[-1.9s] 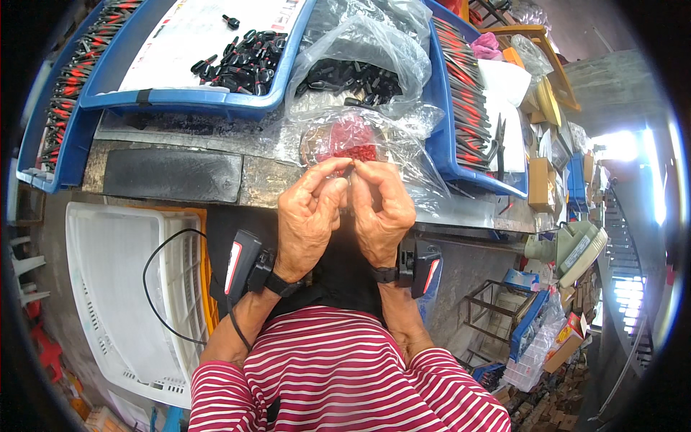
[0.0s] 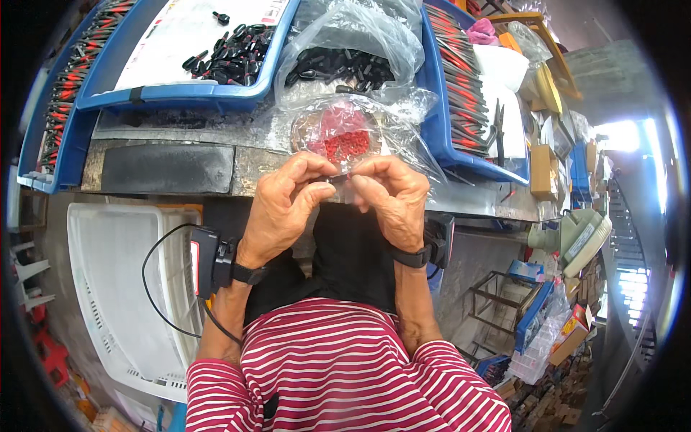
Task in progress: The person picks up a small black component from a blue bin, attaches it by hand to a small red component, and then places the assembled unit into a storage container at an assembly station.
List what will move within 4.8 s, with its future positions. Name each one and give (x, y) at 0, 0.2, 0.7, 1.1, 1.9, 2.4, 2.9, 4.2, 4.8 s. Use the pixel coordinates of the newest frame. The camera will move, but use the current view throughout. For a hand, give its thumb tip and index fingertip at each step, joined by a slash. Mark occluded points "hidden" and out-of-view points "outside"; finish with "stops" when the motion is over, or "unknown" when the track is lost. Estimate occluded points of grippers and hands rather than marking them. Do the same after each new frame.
small black plastic component: (338, 178) (329, 185) (325, 191) (327, 190) (241, 49) hidden hidden hidden hidden
small black plastic component: hidden hidden hidden hidden hidden hidden (348, 71) (357, 157) (360, 161)
left hand: (331, 189)/(330, 171) (328, 194)/(323, 176) (330, 195)/(327, 176) (337, 192)/(331, 174) (236, 57)/(241, 43) (338, 87)/(350, 79) (348, 76)/(348, 64) (359, 166)/(363, 139) (361, 175)/(360, 146)
right hand: (360, 176)/(357, 168) (354, 184)/(352, 178) (351, 189)/(350, 180) (343, 189)/(342, 182) (353, 154)/(358, 148) (348, 157)/(352, 151) (350, 156)/(352, 149) (368, 155)/(369, 150) (365, 161)/(380, 155)

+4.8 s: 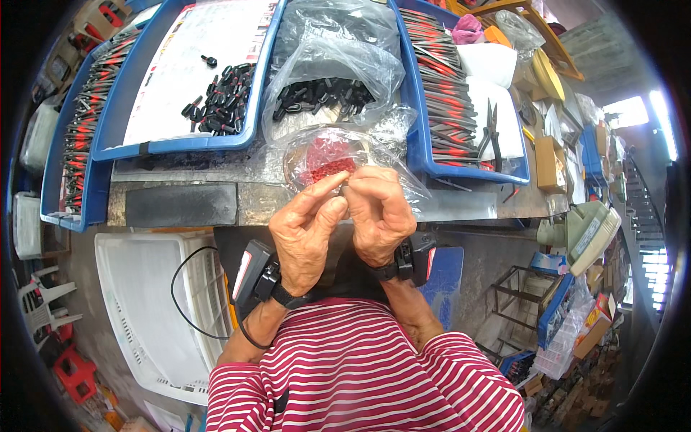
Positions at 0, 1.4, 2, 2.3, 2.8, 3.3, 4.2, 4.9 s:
small black plastic component: (341, 189) (319, 209) (323, 235) (292, 169) (222, 91) hidden hidden hidden
left hand: (343, 201)/(340, 174) (319, 219)/(322, 199) (328, 238)/(320, 223) (287, 177)/(284, 163) (220, 100)/(218, 91) (303, 112)/(309, 102) (324, 116)/(321, 101) (330, 191)/(331, 182)
right hand: (346, 188)/(357, 182) (342, 205)/(339, 196) (334, 234)/(327, 222) (343, 190)/(344, 177) (339, 197)/(332, 185) (336, 185)/(337, 180) (350, 172)/(353, 173) (348, 173)/(349, 171)

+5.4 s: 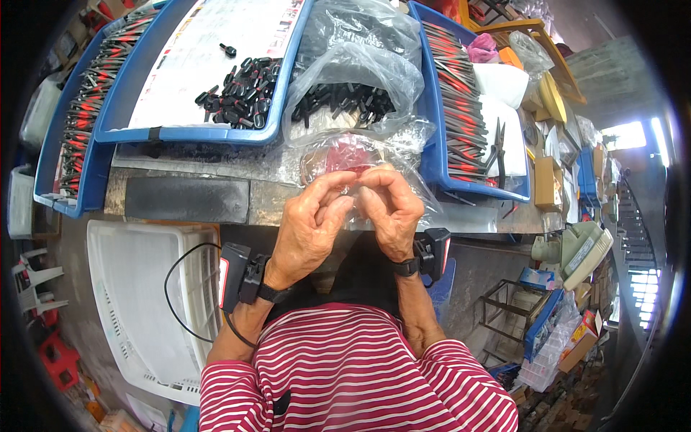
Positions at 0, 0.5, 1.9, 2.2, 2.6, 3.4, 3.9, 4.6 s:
small black plastic component: (349, 189) (349, 188) (340, 199) (327, 206) (336, 226) (235, 93) hidden hidden
left hand: (349, 202)/(354, 179) (351, 198)/(356, 172) (334, 204)/(342, 190) (328, 212)/(328, 198) (328, 231)/(327, 223) (246, 98)/(242, 87) (334, 103)/(344, 90) (333, 113)/(343, 102)
right hand: (362, 190)/(363, 184) (357, 194)/(358, 183) (360, 190)/(357, 184) (353, 205)/(349, 198) (350, 225)/(349, 218) (351, 188)/(352, 181) (349, 189)/(350, 185) (354, 184)/(357, 181)

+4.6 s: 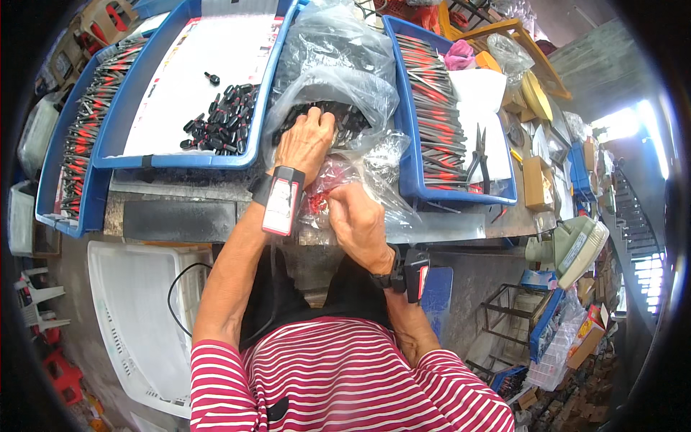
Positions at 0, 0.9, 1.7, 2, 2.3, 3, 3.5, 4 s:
small black plastic component: hidden (316, 204) (321, 215) (322, 216) (325, 214) (321, 217) (316, 228) (322, 238)
left hand: (313, 133)/(322, 121) (318, 210)/(305, 205) (322, 226)/(322, 200) (322, 227)/(325, 201) (324, 224)/(325, 200) (315, 223)/(319, 206) (313, 233)/(311, 222) (320, 242)/(318, 235)
right hand: (334, 200)/(337, 197) (338, 197)/(338, 192) (332, 213)/(334, 200) (330, 215)/(334, 205) (329, 213)/(336, 206) (344, 211)/(341, 203) (337, 221)/(334, 215) (330, 237)/(327, 228)

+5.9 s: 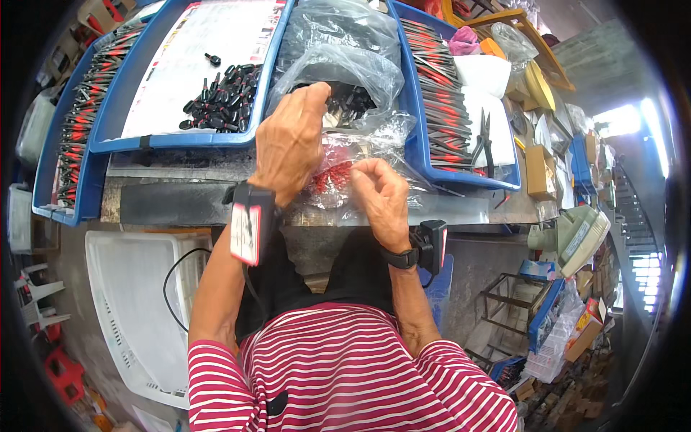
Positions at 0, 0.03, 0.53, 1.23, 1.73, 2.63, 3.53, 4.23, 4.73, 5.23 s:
small black plastic component: hidden hidden (342, 180) (338, 185) (341, 182) (331, 194) (328, 208) (214, 87) hidden hidden
left hand: (310, 113)/(321, 92) (314, 114)/(325, 92) (341, 188)/(342, 183) (344, 194)/(347, 174) (339, 189)/(341, 171) (326, 198)/(331, 185) (330, 215)/(323, 211) (208, 91)/(203, 86) (298, 129)/(304, 118) (296, 126)/(298, 112)
right hand: (352, 173)/(350, 172) (353, 172)/(350, 172) (354, 175)/(354, 174) (350, 188)/(351, 181) (345, 185)/(352, 179) (348, 190)/(347, 182) (334, 210)/(330, 200) (336, 182)/(335, 173) (334, 193)/(334, 184) (331, 191)/(333, 182)

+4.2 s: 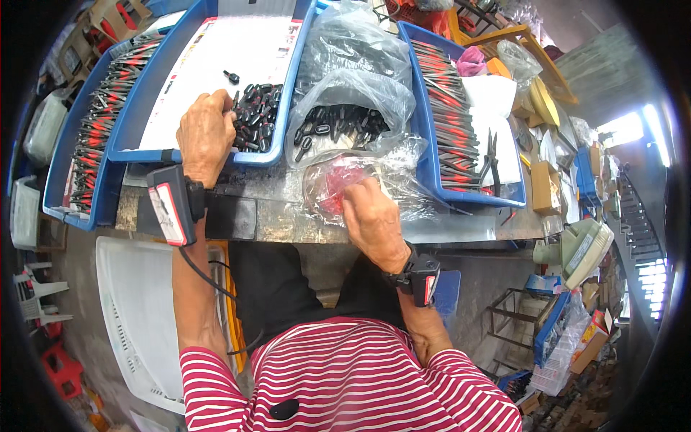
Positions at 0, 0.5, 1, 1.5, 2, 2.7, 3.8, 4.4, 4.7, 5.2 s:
small black plastic component: hidden hidden hidden (328, 155) (341, 200) (349, 207) (354, 199) (354, 200) (351, 203) (339, 221)
left hand: (228, 109)/(224, 103) (314, 149)/(320, 138) (312, 146)/(314, 132) (336, 158)/(324, 150) (343, 201)/(338, 196) (347, 215)/(349, 208) (349, 208)/(352, 195) (348, 207)/(353, 198) (346, 208)/(352, 198) (341, 225)/(335, 212)
right hand: (351, 201)/(350, 192) (349, 211)/(348, 202) (345, 209)/(348, 201) (359, 196)/(360, 194) (368, 197)/(365, 193) (356, 209)/(361, 199) (358, 206)/(364, 200) (357, 212)/(362, 201) (373, 209)/(374, 201) (357, 222)/(357, 214)

